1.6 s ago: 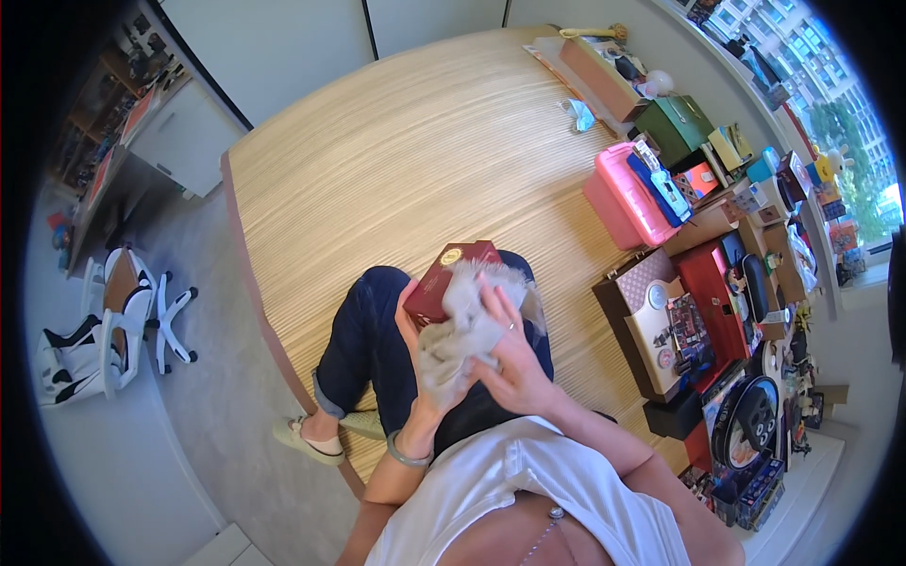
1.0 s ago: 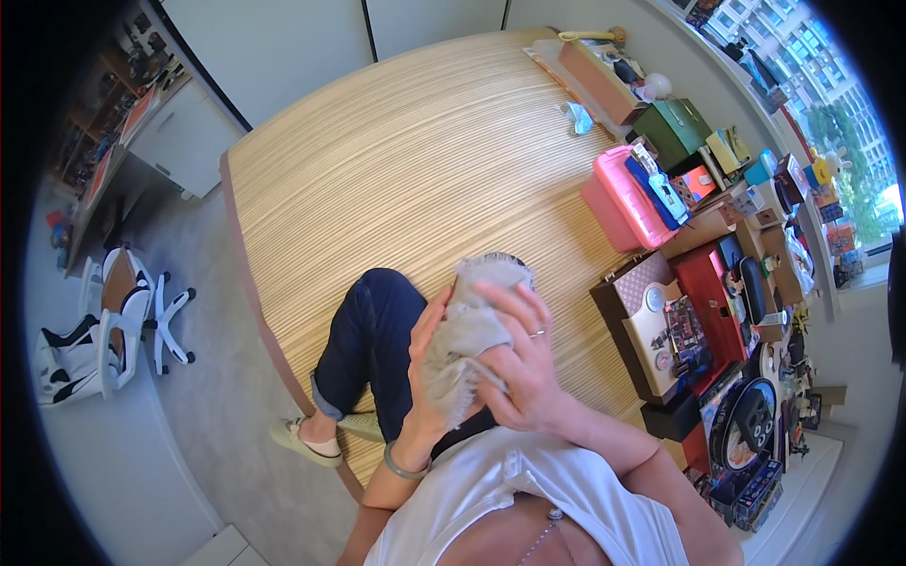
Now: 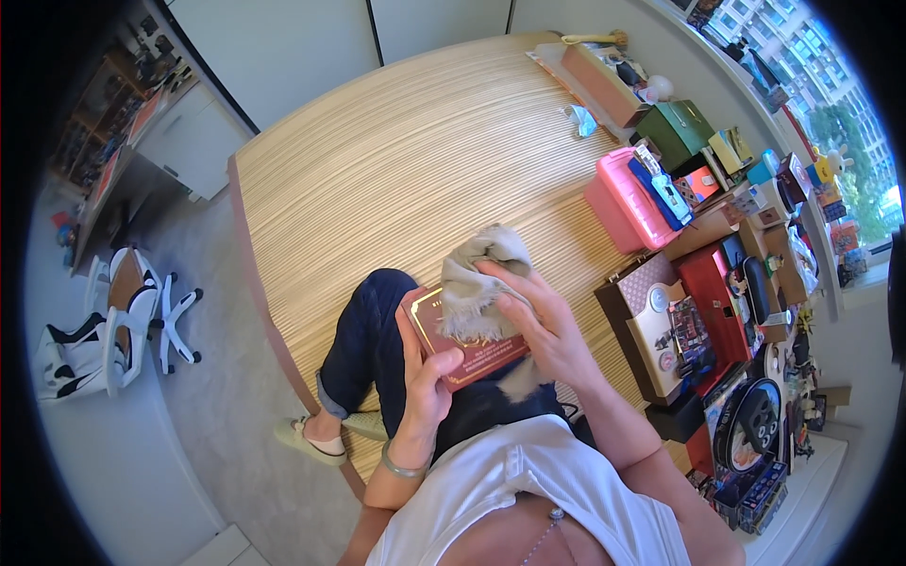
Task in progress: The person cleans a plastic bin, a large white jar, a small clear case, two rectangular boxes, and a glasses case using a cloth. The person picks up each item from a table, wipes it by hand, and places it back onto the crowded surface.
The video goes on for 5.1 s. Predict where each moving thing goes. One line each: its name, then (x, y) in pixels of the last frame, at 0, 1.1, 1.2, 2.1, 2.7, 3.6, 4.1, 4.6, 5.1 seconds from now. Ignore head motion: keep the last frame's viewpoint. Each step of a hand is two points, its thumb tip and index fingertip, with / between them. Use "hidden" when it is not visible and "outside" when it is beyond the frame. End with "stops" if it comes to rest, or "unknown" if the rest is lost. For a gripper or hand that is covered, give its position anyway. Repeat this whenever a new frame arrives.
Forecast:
maroon box with gold print: (460, 337) (411, 294) (407, 278) (449, 376) (441, 344) (445, 298) (456, 341) (417, 298) (463, 300)
frayed gray cloth: (478, 283) (521, 271) (451, 303) (475, 284) (478, 299) (483, 279) (463, 280) (463, 298) (517, 305)
left hand: (449, 351)/(419, 290) (355, 307)/(389, 274) (380, 320)/(390, 286) (390, 348)/(428, 318) (403, 334)/(410, 298) (495, 351)/(459, 303) (498, 374)/(454, 303) (428, 344)/(432, 300) (450, 351)/(430, 293)
right hand: (500, 311)/(485, 279) (510, 325)/(503, 300) (453, 360)/(444, 338) (482, 306)/(458, 283) (469, 353)/(465, 327) (482, 339)/(461, 309) (459, 299)/(439, 307) (455, 340)/(437, 298) (541, 278)/(504, 259)

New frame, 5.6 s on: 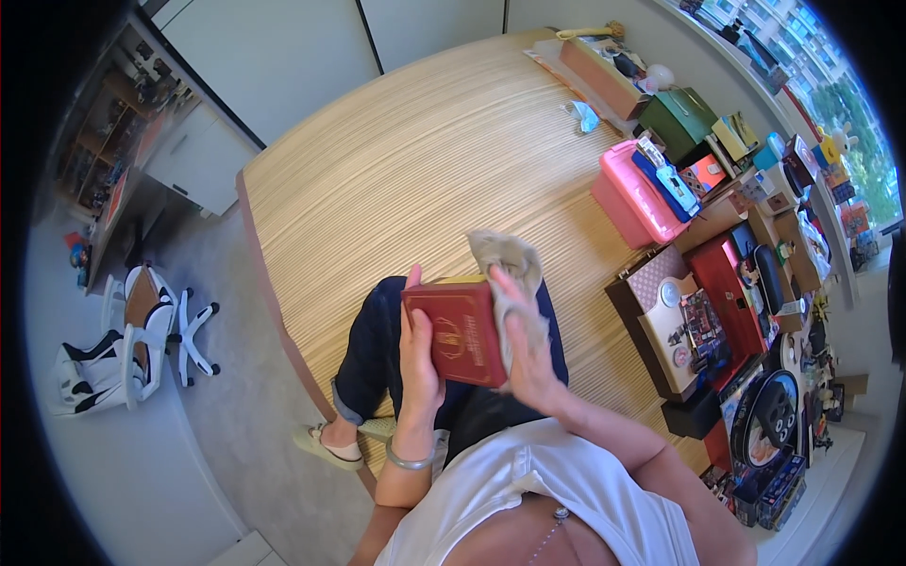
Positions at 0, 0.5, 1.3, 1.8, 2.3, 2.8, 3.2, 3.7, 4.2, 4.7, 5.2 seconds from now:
maroon box with gold print: (456, 331) (438, 335) (454, 307) (437, 298) (422, 273) (481, 343) (446, 311) (470, 318) (423, 297) (438, 304) (444, 331)
frayed gray cloth: (510, 276) (487, 293) (507, 277) (518, 286) (448, 302) (439, 262) (500, 290) (502, 252) (494, 296) (508, 238) (464, 253)
left hand: (413, 310)/(415, 275) (398, 323)/(442, 303) (464, 337)/(404, 292) (409, 313)/(429, 289) (415, 328)/(442, 304) (458, 359)/(414, 311) (416, 348)/(391, 305) (467, 360)/(412, 297) (383, 318)/(405, 289) (406, 323)/(443, 291) (412, 339)/(440, 306)
right hand: (509, 315)/(487, 289) (496, 262)/(461, 252) (486, 286)/(489, 255) (510, 263)/(495, 254) (450, 379)/(430, 350) (505, 280)/(464, 260) (518, 309)/(485, 296) (520, 277)/(494, 275) (497, 324)/(476, 316) (464, 305)/(467, 257) (486, 296)/(465, 272)

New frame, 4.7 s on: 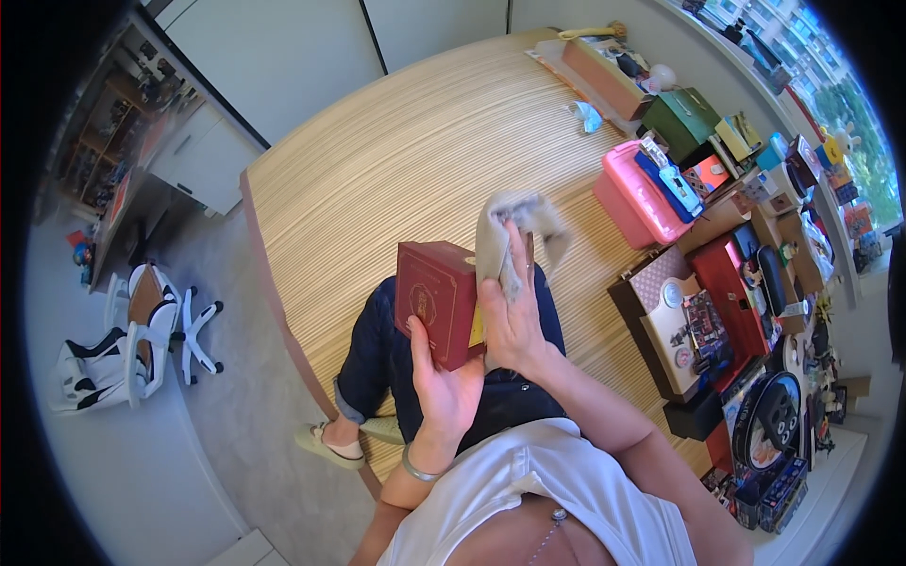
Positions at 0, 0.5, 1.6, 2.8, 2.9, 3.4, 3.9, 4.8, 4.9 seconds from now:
maroon box with gold print: (440, 303) (446, 330) (415, 356) (449, 339) (465, 336) (468, 359) (491, 332) (476, 339) (470, 333)
frayed gray cloth: (510, 238) (465, 253) (464, 322) (494, 302) (510, 382) (507, 298) (522, 291) stops
left hand: (408, 322)/(445, 290) (414, 337)/(442, 305) (390, 332)/(429, 303) (419, 349)/(420, 315) (451, 358)/(423, 302) (495, 369)/(459, 319) (503, 361)/(450, 301) (490, 360)/(454, 317) (473, 345)/(453, 314)
right hand: (465, 304)/(469, 256) (487, 295)/(466, 271) (470, 385)/(428, 348) (504, 312)/(480, 293) (516, 318)/(490, 302) (510, 355)/(501, 337) (541, 298)/(510, 295) (532, 322)/(522, 288) (521, 322)/(518, 291)

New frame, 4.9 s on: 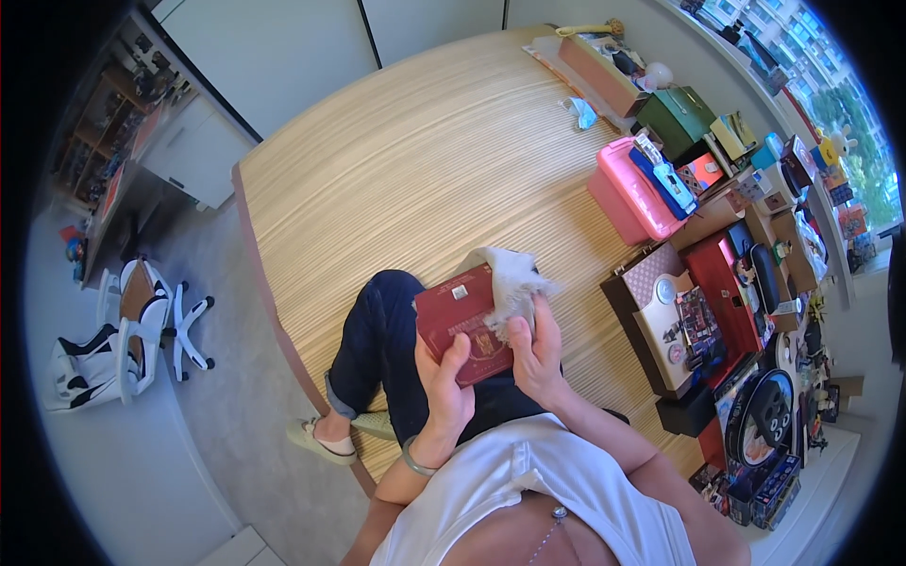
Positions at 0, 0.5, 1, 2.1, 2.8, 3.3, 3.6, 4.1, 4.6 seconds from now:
maroon box with gold print: (464, 325) (478, 323) (428, 292) (448, 326) (485, 317) (564, 343) (656, 342) (639, 178) (664, 161)
frayed gray cloth: (512, 286) (547, 264) (460, 295) (502, 260) (526, 375) (546, 403) (575, 394) (600, 386) (585, 385)
left hand: (467, 338)/(448, 306) (441, 324)/(436, 287) (411, 331)/(432, 301) (439, 341)/(429, 299) (491, 347)/(456, 259) (562, 365)/(574, 295) (642, 351)/(665, 292) (666, 169)/(657, 171) (688, 146)/(680, 153)
right hand: (516, 314)/(514, 283) (569, 247)/(553, 238) (468, 362)/(453, 332) (533, 280)/(505, 231) (543, 294)/(501, 301) (588, 326)/(562, 320) (632, 351)/(622, 358) (586, 398)/(596, 385) (574, 400)/(584, 385)

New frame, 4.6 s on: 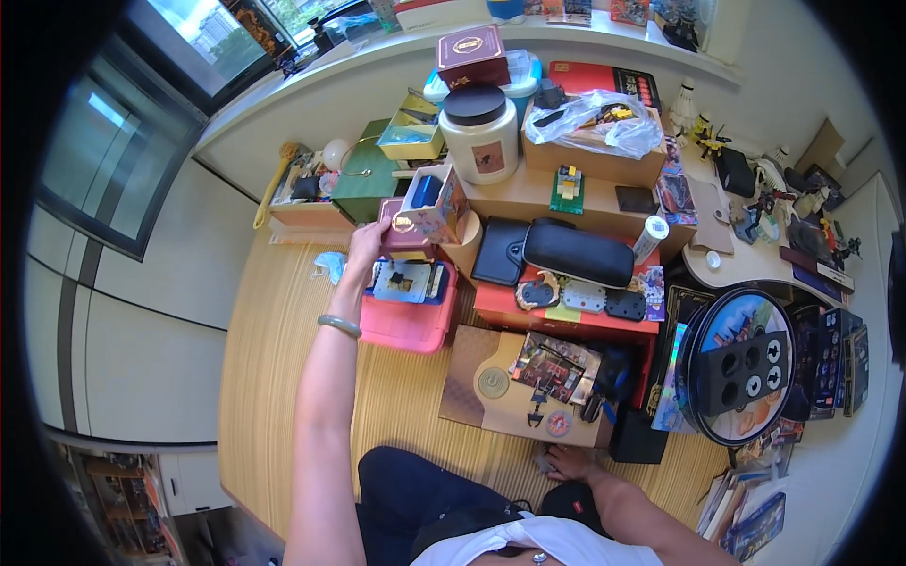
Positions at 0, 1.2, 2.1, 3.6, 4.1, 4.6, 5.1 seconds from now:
maroon box with gold print: (406, 231) hidden hidden (368, 287) stops
frayed gray cloth: (546, 458) hidden hidden (374, 527) (315, 552) (287, 535) (302, 539)
flat red and black tin box: (602, 82) (602, 82) (593, 85) (344, 545) (328, 557) outside outside
left hand: (384, 217)/(393, 224) (624, 162)/(625, 145) (648, 118)/(635, 99) (311, 553)/(322, 523) outside/(319, 539) outside/(313, 556) (336, 557)/(337, 535)
right hand: (547, 478)/(545, 459) (532, 480)/(525, 460) (526, 476)/(519, 455) (369, 544)/(362, 520) outside/(326, 559) (302, 543)/(274, 526) (314, 556)/(286, 542)

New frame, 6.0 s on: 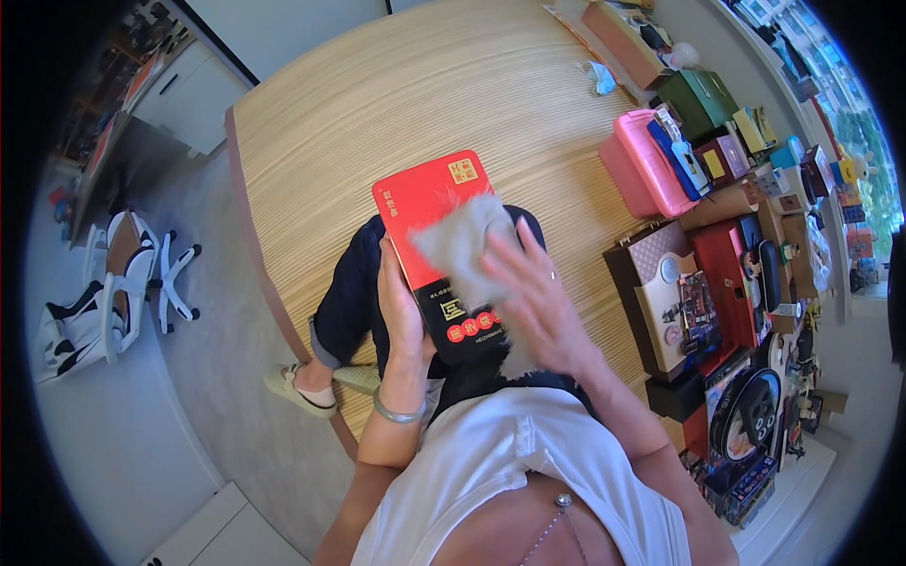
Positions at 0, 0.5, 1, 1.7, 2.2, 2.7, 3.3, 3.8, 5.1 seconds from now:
frayed gray cloth: (470, 252) (501, 222) (542, 263) (588, 228) (563, 239) (586, 248) (435, 314) (452, 252) (479, 212)
flat red and black tin box: (442, 252) (482, 286) (454, 236) (477, 249) (507, 242) (456, 245) (465, 232) (493, 266) (495, 278)
left hand: (378, 245)/(418, 224) (426, 264)/(457, 244) (356, 268)/(388, 228) (379, 245)/(393, 259) (436, 259)/(440, 258) (420, 246)/(452, 245) (441, 272)/(458, 256) (479, 298)/(463, 268) (494, 292)/(478, 250)
right hand: (507, 305)/(486, 259) (496, 209)/(493, 158) (556, 258)/(551, 239) (594, 249)/(588, 221) (542, 278)/(555, 244) (627, 248)/(598, 214) (495, 322)/(461, 306) (477, 271)/(461, 241) (514, 243)/(519, 214)

